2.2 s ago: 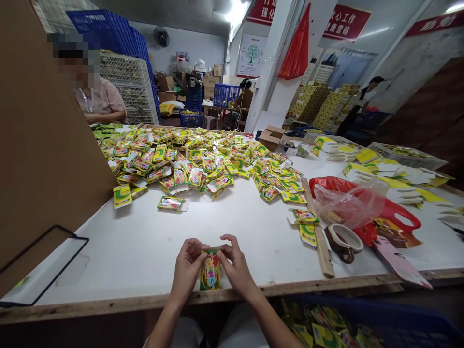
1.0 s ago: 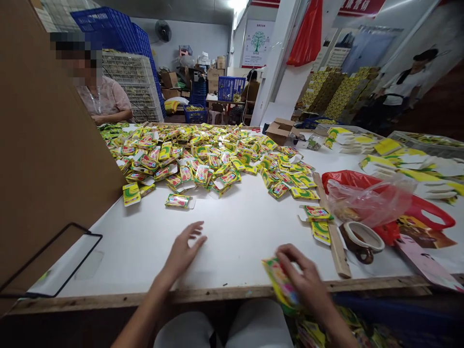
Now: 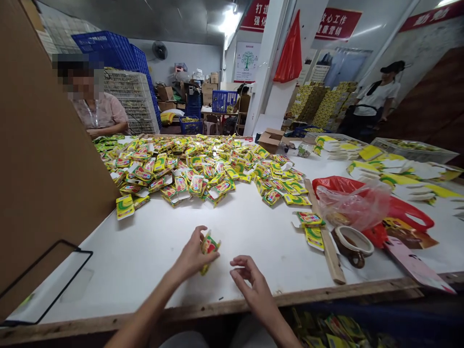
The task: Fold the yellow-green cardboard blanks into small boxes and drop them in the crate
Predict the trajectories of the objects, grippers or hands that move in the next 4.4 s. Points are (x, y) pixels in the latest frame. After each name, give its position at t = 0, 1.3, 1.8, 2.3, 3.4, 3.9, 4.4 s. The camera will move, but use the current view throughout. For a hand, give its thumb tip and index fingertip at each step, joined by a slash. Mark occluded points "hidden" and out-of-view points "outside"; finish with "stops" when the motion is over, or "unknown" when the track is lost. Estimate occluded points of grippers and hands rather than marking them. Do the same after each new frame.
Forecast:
yellow-green cardboard box: (209, 250) hidden (214, 281) (210, 285) (212, 287) (210, 286) hidden
right hand: (233, 271)/(233, 264) (194, 271)/(184, 257) unknown

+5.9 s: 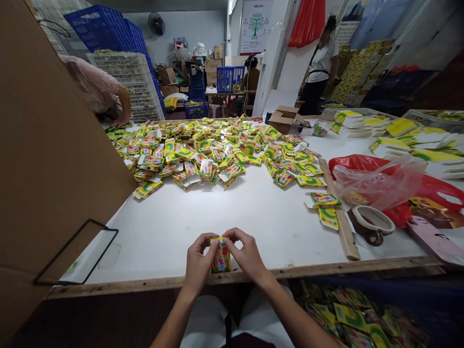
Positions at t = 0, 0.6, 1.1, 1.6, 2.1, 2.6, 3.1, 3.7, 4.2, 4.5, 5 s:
yellow-green cardboard box: (324, 200) (324, 200) (324, 200) (307, 203) (264, 224) (234, 248) (231, 252) (229, 253) (227, 250) (227, 250) (230, 253)
left hand: (218, 241)/(219, 239) (217, 246)/(220, 245) (216, 243)/(217, 241) (218, 245)/(218, 242) (232, 246)/(226, 235) (223, 242)/(219, 232) (226, 246)/(227, 238) stops
right hand: (226, 240)/(223, 240) (225, 245)/(220, 245) (322, 231)/(317, 226) (303, 201)/(304, 193) (263, 225)/(259, 218) (243, 250)/(242, 234) (239, 248)/(237, 235) (237, 243)/(233, 243) (239, 243)/(239, 233) (237, 243)/(234, 235) (236, 239)/(235, 242)

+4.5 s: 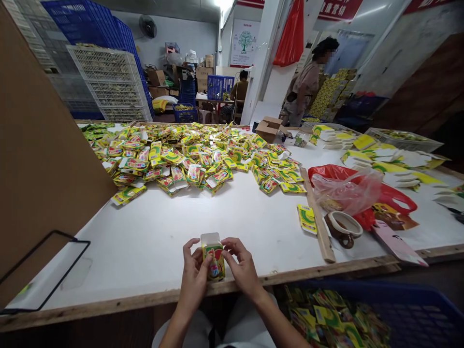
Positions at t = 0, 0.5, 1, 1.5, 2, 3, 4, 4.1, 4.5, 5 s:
yellow-green cardboard box: (213, 260) (216, 264) (218, 266) (216, 265) (279, 275) hidden hidden hidden hidden hidden
yellow-green cardboard box: (219, 177) (219, 177) (219, 177) (219, 177) (219, 177) (220, 178) (216, 255) stops
left hand: (210, 254)/(200, 241) (211, 256)/(214, 251) (213, 255)/(215, 251) (212, 250)/(215, 248) (209, 256)/(209, 247) (212, 254)/(214, 253) (214, 255)/(213, 245) stops
right hand: (224, 252)/(221, 244) (223, 248)/(221, 251) (221, 253)/(217, 250) (221, 246)/(218, 248) (261, 250)/(261, 259) (220, 185)/(214, 174) (221, 247)/(218, 250) (222, 245)/(220, 253) (220, 248)/(217, 247) (220, 244)/(219, 248)

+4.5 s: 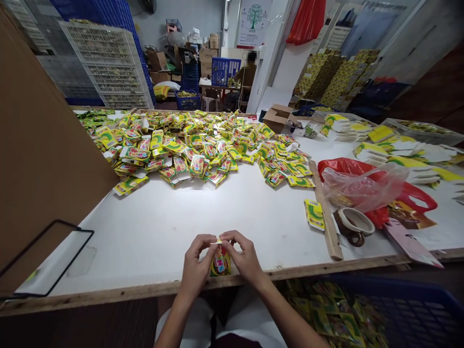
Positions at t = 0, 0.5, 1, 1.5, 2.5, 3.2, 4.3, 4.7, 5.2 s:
yellow-green cardboard box: (220, 258) (220, 258) (299, 276) hidden hidden hidden hidden hidden hidden
yellow-green cardboard box: (315, 215) (315, 215) (315, 215) (315, 212) (218, 253) (217, 254) hidden hidden hidden
pile of yellow-green cardboard blanks: (203, 147) (203, 147) (203, 147) (203, 147) (203, 147) (203, 147) (203, 147) (195, 146) (193, 163)
left hand: (215, 246)/(217, 243) (216, 241)/(218, 241) (215, 246)/(215, 242) (216, 245)/(216, 242) (215, 244)/(212, 238) (215, 239)/(216, 239) (170, 183)/(168, 177) (131, 124)/(117, 123) unknown
right hand: (224, 243)/(221, 242) (224, 239)/(223, 242) (280, 251)/(283, 262) (311, 232)/(308, 222) (224, 237)/(219, 234) (223, 236)/(221, 238) (256, 213)/(253, 207) (154, 148)/(158, 136) (160, 136)/(165, 132)

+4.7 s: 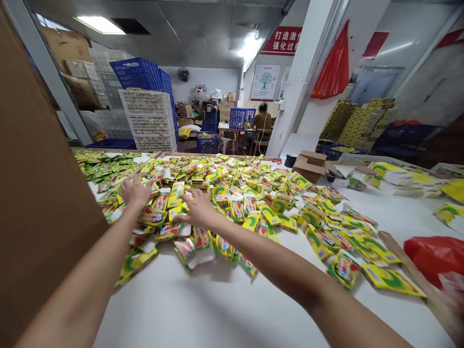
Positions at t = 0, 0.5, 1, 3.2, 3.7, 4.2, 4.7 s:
pile of yellow-green cardboard blanks: (221, 203) (213, 217) (225, 226) (240, 230) (251, 245) (256, 268) (251, 267)
right hand: (173, 219)/(180, 198) (182, 187)/(187, 181) (216, 216)/(214, 202) (282, 213)/(282, 201) (324, 263)/(312, 256) outside unknown

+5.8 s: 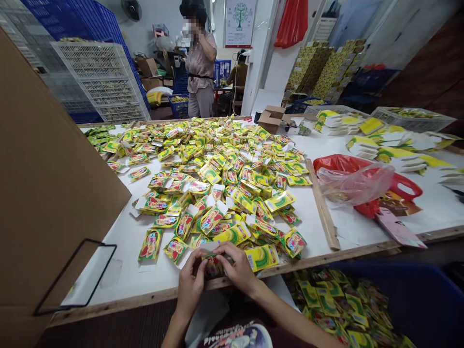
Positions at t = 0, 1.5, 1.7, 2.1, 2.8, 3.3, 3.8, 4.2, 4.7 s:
yellow-green cardboard box: hidden (298, 240) (315, 249) (260, 262) (236, 249) (233, 255) (234, 256) (233, 258) hidden
left hand: (206, 261)/(207, 257) (211, 267)/(213, 253) (259, 291)/(254, 260) (245, 267)/(250, 258) (231, 260)/(224, 242) (225, 251)/(224, 244) (230, 249)/(231, 245) (229, 252)/(232, 249) (170, 272)/(182, 249)
right hand: (220, 257)/(215, 255) (310, 235)/(306, 232) (342, 244)/(337, 241) (268, 253)/(266, 251) (245, 256)/(244, 241) (241, 247)/(238, 242) (237, 246)/(234, 245) (235, 249)/(233, 248) (300, 247)/(297, 248)

